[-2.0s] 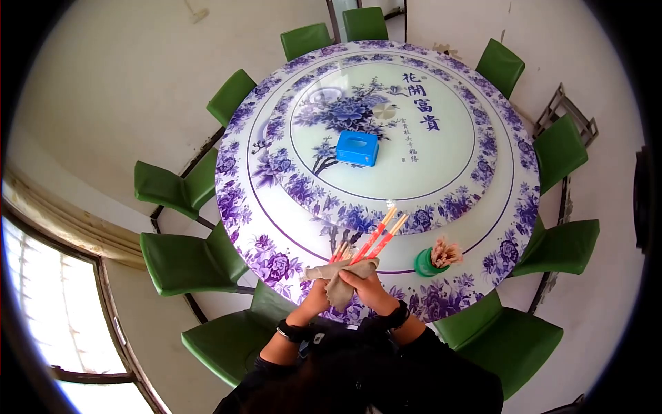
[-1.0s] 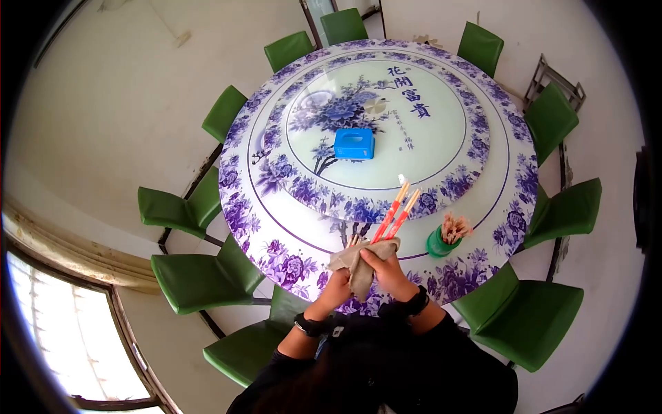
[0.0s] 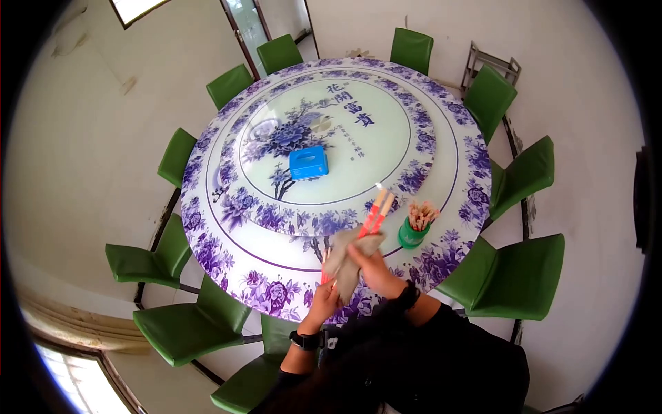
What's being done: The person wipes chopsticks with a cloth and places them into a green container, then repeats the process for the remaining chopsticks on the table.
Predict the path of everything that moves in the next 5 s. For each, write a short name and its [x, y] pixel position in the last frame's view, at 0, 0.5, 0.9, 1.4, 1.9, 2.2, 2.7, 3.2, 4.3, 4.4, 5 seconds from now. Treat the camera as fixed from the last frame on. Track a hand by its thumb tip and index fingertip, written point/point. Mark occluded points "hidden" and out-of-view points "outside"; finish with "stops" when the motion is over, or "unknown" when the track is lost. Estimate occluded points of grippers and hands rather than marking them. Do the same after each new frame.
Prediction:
beige cloth: [345, 257] [380, 244] [393, 277] [413, 275] [425, 272] [459, 281] [455, 281] [458, 281] [447, 272] [447, 272] [389, 263]
bunch of red-wrapped chopsticks: [368, 228] [388, 239] [389, 264] [398, 262] [406, 247] [400, 194] [415, 213] hidden hidden hidden hidden
left hand: [343, 285]/[347, 293] [349, 296]/[349, 288] [393, 267]/[398, 257] [393, 242]/[399, 249] [414, 243]/[415, 251] [406, 189]/[407, 195] [421, 214]/[420, 211] [427, 184]/[428, 171] [400, 213]/[390, 195] [370, 225]/[361, 211] [328, 293]/[321, 294]
right hand: [353, 248]/[350, 241] [389, 239]/[385, 235] [381, 280]/[378, 275] [407, 282]/[404, 275] [420, 274]/[418, 266] [451, 279]/[453, 276] [454, 278]/[457, 275] [456, 277]/[459, 274] [449, 269]/[452, 265] [446, 270]/[448, 266] [392, 263]/[393, 257]

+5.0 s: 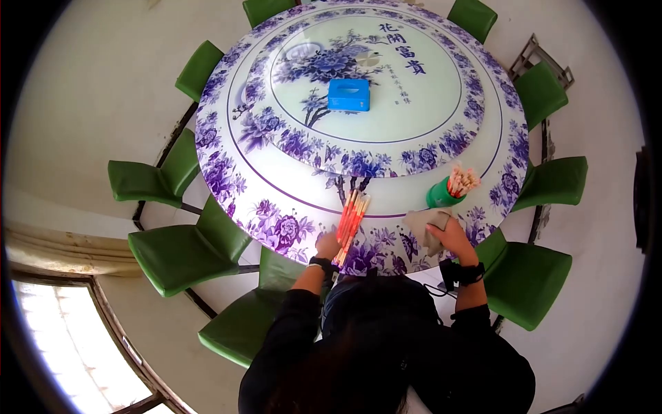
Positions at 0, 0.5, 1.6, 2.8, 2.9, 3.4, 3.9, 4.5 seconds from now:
beige cloth: [425, 227] [408, 226] [380, 217] [430, 180] [400, 197] [441, 183] [505, 226] [514, 255]
red-wrapped chopstick pair: [342, 216] [332, 207] [408, 194] [403, 215] [402, 198] [409, 214] [427, 193] [470, 172]
left hand: [342, 239]/[334, 239] [323, 225]/[320, 226] [378, 236]/[382, 245] [367, 250]/[376, 251] [365, 243]/[373, 249] [364, 248]/[370, 253] [395, 193]/[395, 189] [473, 157]/[472, 155]
right hand: [429, 228]/[430, 222] [412, 224]/[412, 219] [390, 219]/[386, 204] [447, 167]/[440, 157] [417, 187]/[409, 178] [462, 172]/[458, 166] [520, 225]/[521, 220] [527, 256]/[527, 252]

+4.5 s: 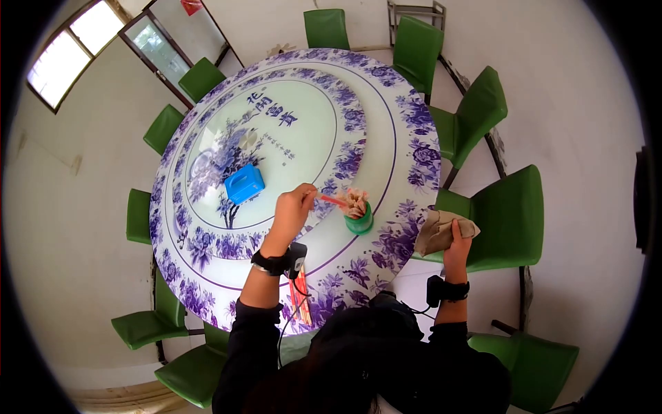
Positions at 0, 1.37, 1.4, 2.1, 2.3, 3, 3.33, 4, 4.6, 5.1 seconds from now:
beige cloth: [442, 231] [393, 220] [390, 220] [302, 266] [292, 275] [278, 287] [296, 241] [323, 225] [420, 226] [455, 239]
red-wrapped chopstick pair: hidden [294, 287] [294, 287] [267, 238] [282, 245] [304, 248] [303, 259] [310, 266] [303, 198] [305, 195]
left hand: [314, 194]/[314, 192] [298, 311]/[290, 311] [298, 310]/[290, 311] [262, 293]/[263, 293] [264, 297]/[263, 295] [283, 301]/[288, 294] [281, 301]/[287, 302] [282, 303]/[288, 303] [313, 242]/[315, 240] [338, 197]/[344, 202]
right hand: [456, 223]/[457, 218] [404, 208]/[405, 202] [401, 207]/[403, 201] [320, 272]/[308, 255] [305, 288]/[289, 273] [281, 285]/[279, 277] [298, 230]/[298, 226] [336, 211]/[334, 203] [437, 217]/[437, 211] [469, 235]/[469, 230]

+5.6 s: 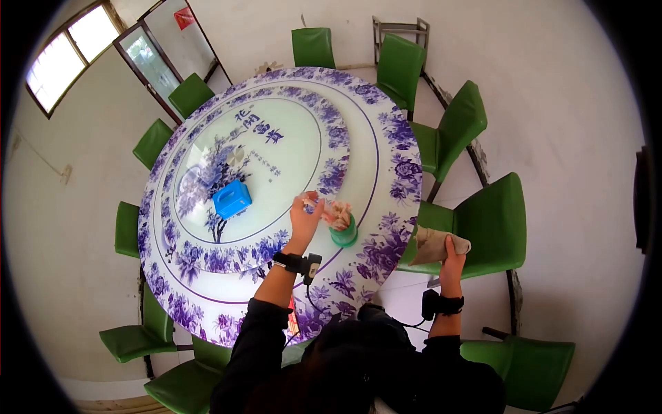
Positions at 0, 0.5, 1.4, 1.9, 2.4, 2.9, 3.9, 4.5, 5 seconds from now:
beige cloth: [435, 245] [432, 249] [377, 242] [335, 253] [289, 291] [273, 290] [254, 283] [270, 242] [266, 263]
bunch of red-wrapped chopsticks: hidden hidden [288, 302] [287, 306] [248, 273] [269, 274] [268, 260] [267, 272] [266, 278]
left hand: [319, 200]/[315, 195] [336, 217]/[334, 203] [290, 322]/[284, 321] [290, 315]/[291, 319] [243, 306]/[253, 307] [258, 305]/[263, 301] [261, 293]/[270, 297] [259, 303]/[270, 311] [260, 310]/[270, 311]
right hand: [449, 240]/[450, 235] [446, 243]/[448, 239] [386, 230]/[388, 225] [339, 240]/[341, 233] [298, 295]/[293, 288] [284, 318]/[271, 295] [265, 306]/[261, 298] [272, 258]/[269, 252] [271, 255]/[272, 247]

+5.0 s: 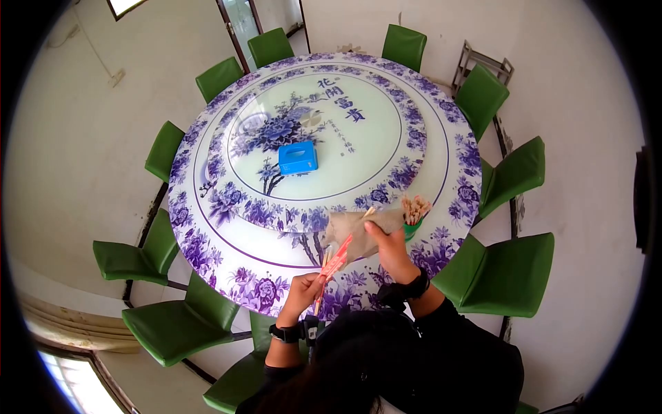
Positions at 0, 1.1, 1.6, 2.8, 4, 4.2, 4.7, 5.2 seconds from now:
beige cloth: [359, 231] [375, 222] [338, 255] [347, 281] [418, 272] [431, 273] [441, 264] [432, 254]
bunch of red-wrapped chopsticks: [344, 246] [357, 252] [356, 226] [300, 264] [388, 195] [405, 191] [403, 213] hidden
left hand: [323, 277]/[330, 281] [336, 282]/[340, 294] [334, 271]/[339, 284] [276, 249]/[291, 237] [379, 172]/[392, 179] [403, 166]/[411, 174] [406, 211]/[408, 198] [427, 187]/[422, 166]
right hand: [370, 225]/[370, 217] [382, 212]/[378, 203] [347, 246]/[340, 239] [345, 281]/[343, 270] [422, 275]/[423, 270] [433, 276]/[432, 270] [445, 271]/[444, 271] [431, 256]/[428, 250]

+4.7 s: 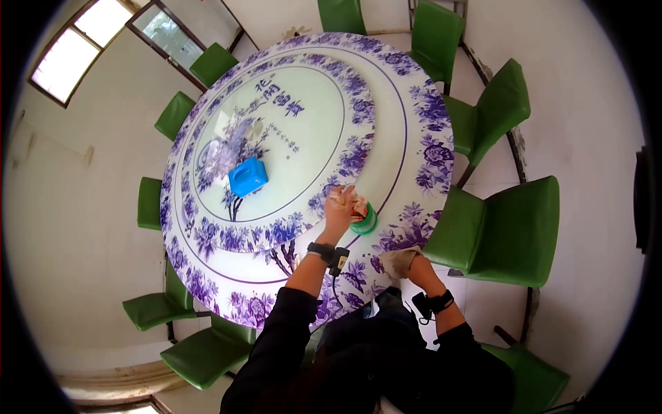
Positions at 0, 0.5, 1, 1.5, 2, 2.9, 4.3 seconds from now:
beige cloth: [398, 261] [385, 252] [401, 259] [377, 267] [342, 289] [280, 292] [288, 260]
bunch of red-wrapped chopsticks: [299, 285] [299, 285] [299, 285] [299, 282] [299, 279] [286, 271] [275, 289]
left hand: [354, 205]/[351, 191] [345, 186]/[333, 164] [361, 194]/[345, 175] [293, 255]/[287, 248] [296, 293]/[295, 298] [278, 296]/[283, 293] [275, 307]/[280, 313]
right hand: [404, 269]/[404, 268] [383, 256]/[380, 248] [399, 265]/[398, 258] [379, 270]/[381, 263] [347, 292]/[346, 285] [289, 315]/[282, 293] [295, 249]/[295, 238]

